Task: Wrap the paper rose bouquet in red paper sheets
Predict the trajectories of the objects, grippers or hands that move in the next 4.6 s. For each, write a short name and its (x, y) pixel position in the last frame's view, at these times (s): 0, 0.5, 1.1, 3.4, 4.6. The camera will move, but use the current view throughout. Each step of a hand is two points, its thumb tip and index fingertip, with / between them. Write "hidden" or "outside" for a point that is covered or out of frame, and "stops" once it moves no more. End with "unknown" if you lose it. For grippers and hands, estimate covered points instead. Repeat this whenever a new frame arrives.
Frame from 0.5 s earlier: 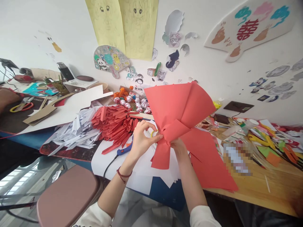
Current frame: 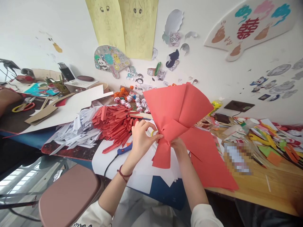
paper rose bouquet in red wrapping: (177, 116) (176, 114) (182, 115) (182, 95) (185, 95)
left hand: (161, 133)/(155, 131) (157, 132)/(158, 133) (161, 137)/(162, 133) (173, 122)/(173, 116) (166, 113)/(166, 113)

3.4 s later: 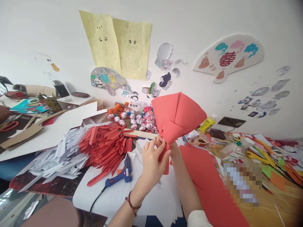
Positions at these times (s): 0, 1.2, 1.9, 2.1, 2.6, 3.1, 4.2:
paper rose bouquet in red wrapping: (175, 120) (178, 119) (187, 112) (188, 111) (180, 110) (179, 112) hidden
left hand: (167, 150)/(167, 142) (160, 138)/(160, 138) (172, 126)/(173, 125) (173, 125)/(175, 124) (171, 147)/(174, 146) (161, 151)/(164, 143) (160, 150)/(165, 144)

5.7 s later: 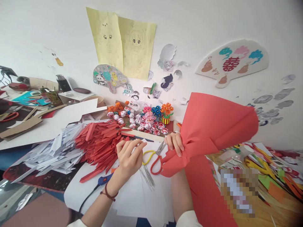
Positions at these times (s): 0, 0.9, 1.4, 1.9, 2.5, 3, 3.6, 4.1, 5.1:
paper rose bouquet in red wrapping: (208, 129) (192, 119) (199, 124) (185, 117) (171, 115) (162, 115) (168, 110) (168, 108) (152, 112)
blue hot glue gun: (107, 179) (107, 179) (107, 179) (107, 179) (107, 179) (107, 179) (107, 179) (107, 179) (117, 173)
left hand: (140, 147)/(146, 145) (158, 145)/(164, 139) (169, 149)/(168, 138) (160, 140)/(162, 140) (156, 133)/(157, 132) (154, 131)/(156, 131) (154, 128)/(152, 124) (136, 148)/(138, 145) (114, 183)/(115, 170)
right hand: (181, 137)/(173, 139) (176, 133)/(170, 134) (169, 131)/(164, 134) (159, 136)/(156, 130) (156, 132)/(154, 128) (159, 135)/(155, 130) (161, 129)/(160, 126) (159, 128)/(160, 125) (148, 131)/(149, 128)

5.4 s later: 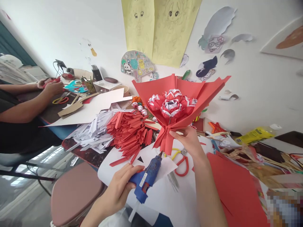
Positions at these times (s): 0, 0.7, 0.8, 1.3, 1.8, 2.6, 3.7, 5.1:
paper rose bouquet in red wrapping: (173, 107) (165, 109) (165, 109) (165, 110) (167, 110) (204, 109) (198, 110) (197, 112)
blue hot glue gun: (147, 177) (147, 165) (147, 164) (147, 164) (143, 161) (152, 170) stops
left hand: (134, 182)/(143, 169) (136, 171)/(143, 158) (136, 171)/(142, 158) (137, 171)/(142, 158) (133, 170)/(139, 157) (148, 166)/(151, 157) (181, 137)/(179, 138) (185, 135)/(178, 140)
right hand: (170, 133)/(170, 128) (165, 136)/(166, 131) (165, 137)/(166, 132) (165, 137)/(165, 131) (166, 138)/(167, 131) (189, 131)/(189, 124) (189, 139)/(188, 128) (189, 137)/(189, 126)

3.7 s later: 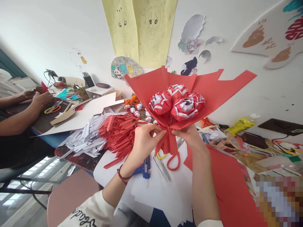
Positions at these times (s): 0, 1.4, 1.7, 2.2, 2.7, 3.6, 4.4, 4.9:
paper rose bouquet in red wrapping: (176, 106) (176, 108) (176, 108) (183, 106) (189, 106) (185, 104) stops
left hand: (164, 132)/(163, 133) (168, 130)/(163, 135) (168, 129)/(162, 134) (172, 126)/(166, 130) (176, 124)/(169, 130) (180, 122)/(172, 127) (181, 119)/(174, 125) (180, 119)/(173, 125)
right hand: (170, 133)/(170, 123) (171, 131)/(172, 122) (172, 129)/(173, 119) (177, 125)/(179, 115) (179, 125)/(179, 116) (180, 123)/(178, 117) stops

